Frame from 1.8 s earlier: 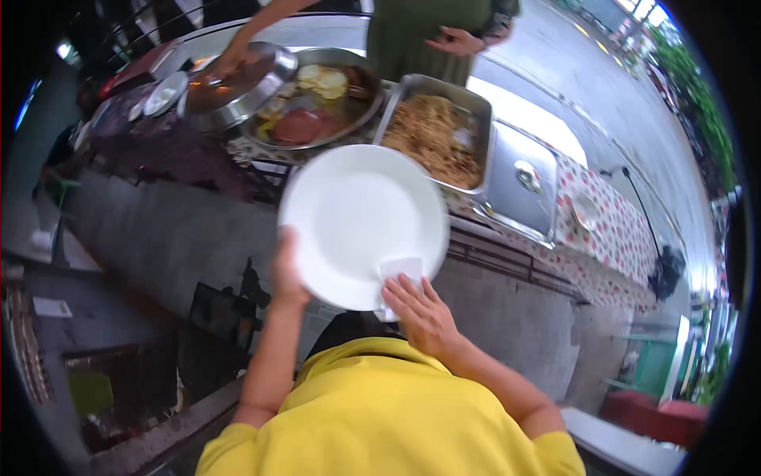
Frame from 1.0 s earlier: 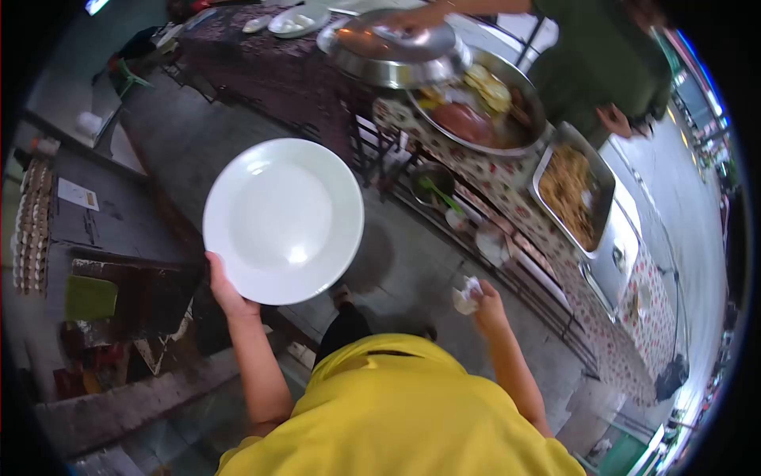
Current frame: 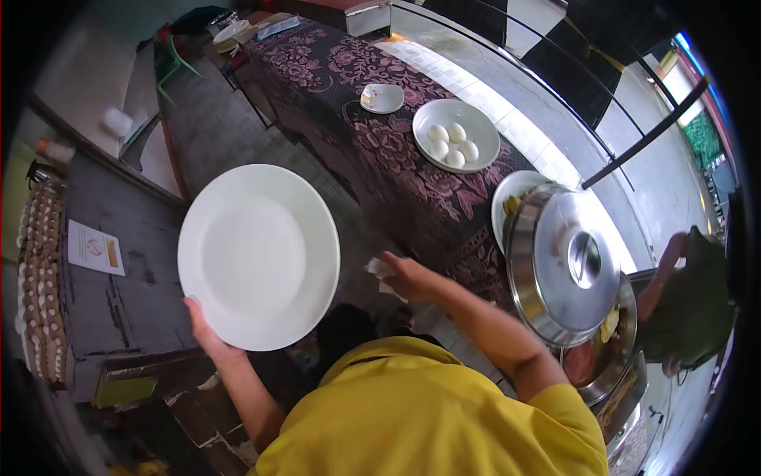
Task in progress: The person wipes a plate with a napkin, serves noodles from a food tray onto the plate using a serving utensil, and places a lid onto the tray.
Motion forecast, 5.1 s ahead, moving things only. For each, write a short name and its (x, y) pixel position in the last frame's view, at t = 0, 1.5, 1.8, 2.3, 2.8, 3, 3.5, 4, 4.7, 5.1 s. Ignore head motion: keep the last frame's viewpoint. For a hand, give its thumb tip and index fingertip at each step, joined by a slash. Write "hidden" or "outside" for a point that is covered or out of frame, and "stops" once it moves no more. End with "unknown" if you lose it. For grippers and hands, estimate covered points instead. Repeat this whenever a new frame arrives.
white round plate: (259, 257) (335, 156) (357, 178) (460, 321) (455, 388) (435, 382) (425, 309) (429, 259) (461, 283) (470, 297)
white paper napkin: (383, 275) (416, 205) (408, 297) hidden hidden hidden hidden hidden hidden hidden
left hand: (187, 299)/(208, 274) (272, 120)/(301, 129) (298, 131)/(326, 144) (399, 277)/(427, 280) (387, 370)/(413, 353) (358, 366)/(389, 349) (348, 264)/(382, 261) (379, 188)/(409, 204) (412, 216)/(445, 228) (422, 222)/(451, 239)
right hand: (386, 283)/(378, 259) (423, 208)/(426, 209) (401, 303)/(410, 301) (442, 436)/(445, 431) (456, 418)/(460, 420) (450, 412)/(455, 418) (446, 405)/(448, 406) (404, 369)/(404, 375) (429, 388)/(431, 396) (431, 394)/(431, 402)

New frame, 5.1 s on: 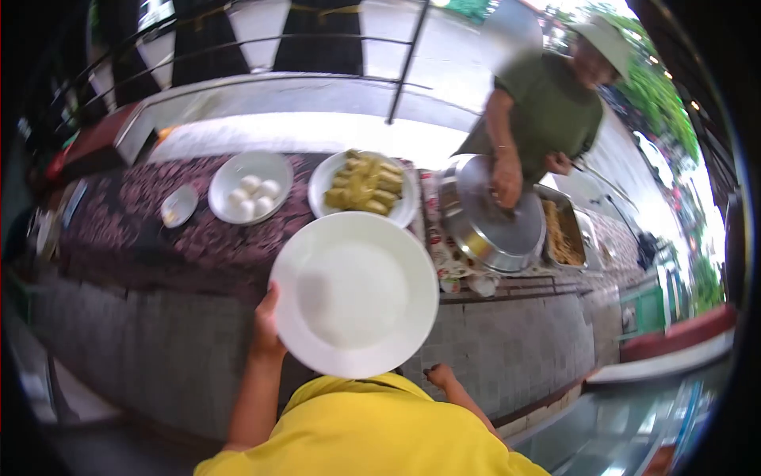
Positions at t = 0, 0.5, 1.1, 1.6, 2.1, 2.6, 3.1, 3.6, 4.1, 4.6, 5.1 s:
white round plate: (354, 295) (312, 302) (314, 310) (337, 306) (408, 359) (390, 366) (391, 371) (429, 368) (480, 352) (530, 332) (567, 298)
green plastic serving tongs: hidden hidden hidden hidden hidden (427, 279) (427, 275) (485, 286) (521, 300) (590, 341) (602, 237)
left hand: (272, 282)/(303, 271) (231, 289)/(262, 275) (233, 299)/(263, 286) (256, 309)/(282, 294) (375, 400)/(375, 378) (370, 398)/(368, 386) (373, 404)/(370, 391) (408, 417)/(398, 397) (441, 406)/(436, 375) (499, 337)/(501, 321) (554, 300)/(550, 288)
right hand: (422, 370)/(429, 374) (389, 364)/(396, 366) (398, 375)/(407, 376) (430, 349)/(443, 355) (485, 315)/(485, 314) (451, 280)/(451, 275) (448, 284)/(449, 277) (484, 295)/(488, 291) (519, 326)/(520, 326) (580, 356)/(577, 356) (604, 258)/(601, 243)

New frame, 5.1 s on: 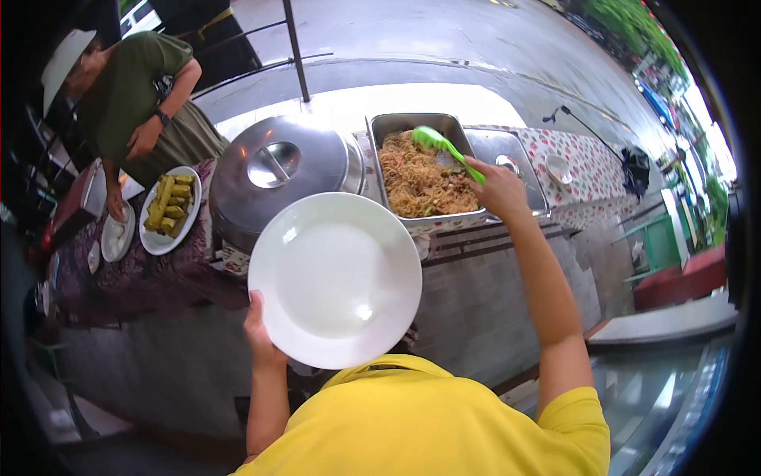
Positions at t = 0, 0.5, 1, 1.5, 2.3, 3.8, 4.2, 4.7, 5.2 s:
white round plate: (335, 280) (333, 240) (338, 222) (344, 206) (332, 214) (387, 254) (367, 234) (336, 220) (341, 203)
green plastic serving tongs: (449, 151) (493, 172) (494, 193) (468, 196) (470, 170) (454, 159) (466, 166) (482, 189) (474, 194)
left hand: (252, 292)/(282, 270) (260, 276)/(279, 253) unknown
right hand: (482, 187)/(469, 161) (538, 193)/(513, 177) (526, 217)/(509, 197) (503, 226)/(490, 200) (502, 204)/(488, 176) (500, 174)/(478, 159) (508, 184)/(491, 168) (497, 196)/(486, 189) (492, 197)/(476, 198)

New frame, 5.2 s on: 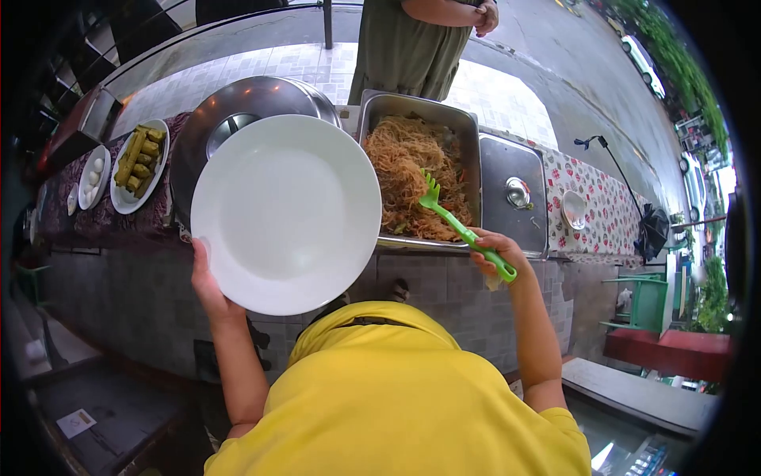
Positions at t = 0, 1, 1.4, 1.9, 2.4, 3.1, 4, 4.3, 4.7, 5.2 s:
white round plate: (285, 214) (408, 177) (407, 181) (372, 186) (286, 182) (287, 196) (273, 188) (282, 189) (303, 203) (351, 199)
white paper napkin: (492, 281) hidden hidden hidden hidden hidden hidden (458, 300) (487, 294) (602, 278)
green plastic serving tongs: (461, 226) (607, 149) (474, 167) (536, 165) (446, 211) (445, 205) (432, 234) (436, 235) (462, 226) (549, 163)
portion of fried noodles: hidden (518, 61) (420, 159) (367, 173) (275, 174) (274, 189) (265, 179) (272, 180) (293, 195) (345, 189)
left hand: (195, 240)/(223, 216) (328, 166)/(355, 156) (320, 165)/(353, 153) (281, 180)/(314, 165) (195, 216)/(223, 189) (196, 235)/(220, 208) (185, 205)/(216, 184) (189, 207)/(221, 184) (213, 230)/(241, 207) (268, 213)/(294, 193)
right hand: (481, 239)/(462, 230) (654, 217)/(614, 179) (546, 239)/(525, 195) (584, 257)/(573, 208) (488, 261)/(477, 228) (493, 248)/(475, 216) (443, 259)/(438, 243) (456, 255)/(438, 243) (487, 250)/(466, 235) (601, 215)/(561, 192)

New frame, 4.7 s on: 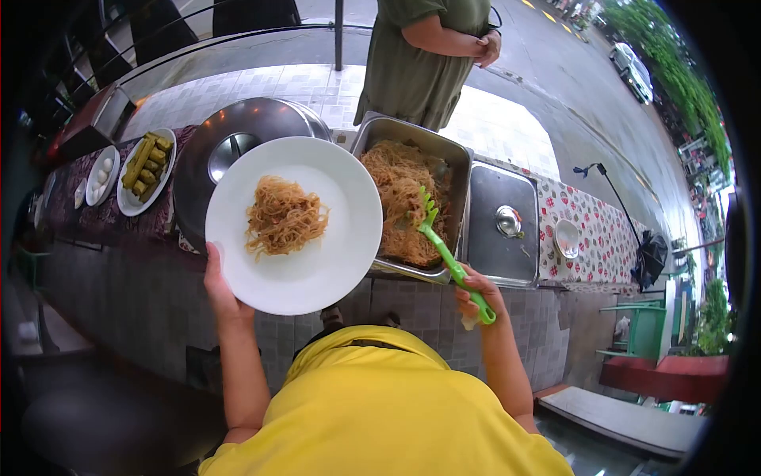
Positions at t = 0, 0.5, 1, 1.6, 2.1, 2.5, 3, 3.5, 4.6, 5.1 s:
white round plate: (294, 225) (339, 224) (381, 221) (366, 228) (291, 222) (291, 242) (315, 252) (327, 219) (356, 190) (358, 189)
white paper napkin: (468, 321) (578, 309) hidden hidden hidden hidden hidden hidden hidden hidden
green plastic serving tongs: (447, 255) (527, 195) (452, 223) (413, 235) (429, 255) (456, 221) (460, 225) (454, 256) (417, 244) (471, 214)
portion of fried noodles: (285, 217) (334, 214) (382, 210) (360, 219) (280, 213) (278, 236) (328, 246) (320, 203) (347, 180) (350, 182)
left hand: (209, 243)/(237, 224) (261, 232)/(287, 215) (305, 198)/(338, 189) (290, 199)/(325, 193) (210, 231)/(237, 214) (209, 267)/(234, 244) (226, 268)/(254, 242) (258, 228)/(283, 207) (283, 211)/(302, 191) (284, 210)/(304, 189)
right hand: (470, 279)/(451, 263) (578, 246)/(540, 223) (503, 281)/(487, 242) (490, 309)/(470, 256) (464, 299)/(457, 270) (488, 272)/(483, 240) (497, 276)/(491, 245) (525, 314)/(505, 275) (491, 286)/(462, 257) (538, 274)/(513, 237)

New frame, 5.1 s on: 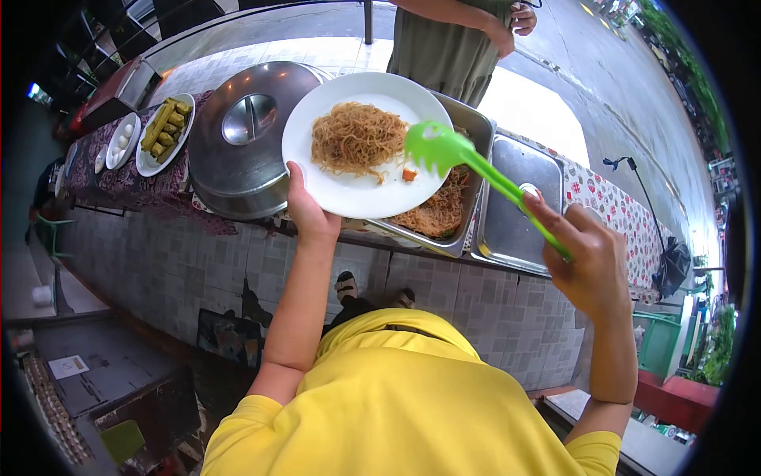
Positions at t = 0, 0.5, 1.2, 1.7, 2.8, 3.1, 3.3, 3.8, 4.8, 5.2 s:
white round plate: (367, 145) (337, 150) (295, 158) (303, 161) (291, 168) (293, 171) (292, 179) (314, 176) (363, 170) (382, 173)
green plastic serving tongs: (482, 170) (508, 185) (434, 171) (475, 155) (507, 183) (475, 159) (451, 167) (456, 171) (560, 135) (476, 141)
portion of fried noodles: (359, 138) (326, 144) (281, 155) (289, 158) (278, 163) (280, 165) (279, 175) (302, 170) (353, 162) (375, 165)
right hand: (555, 248)/(527, 198) (565, 249)/(548, 207) (484, 216)/(467, 185) (515, 205)/(504, 174) (542, 220)/(522, 202) (497, 193)/(493, 169) (484, 209)/(479, 182) (475, 196)/(468, 182) (628, 237)/(599, 176) (552, 252)/(536, 190)

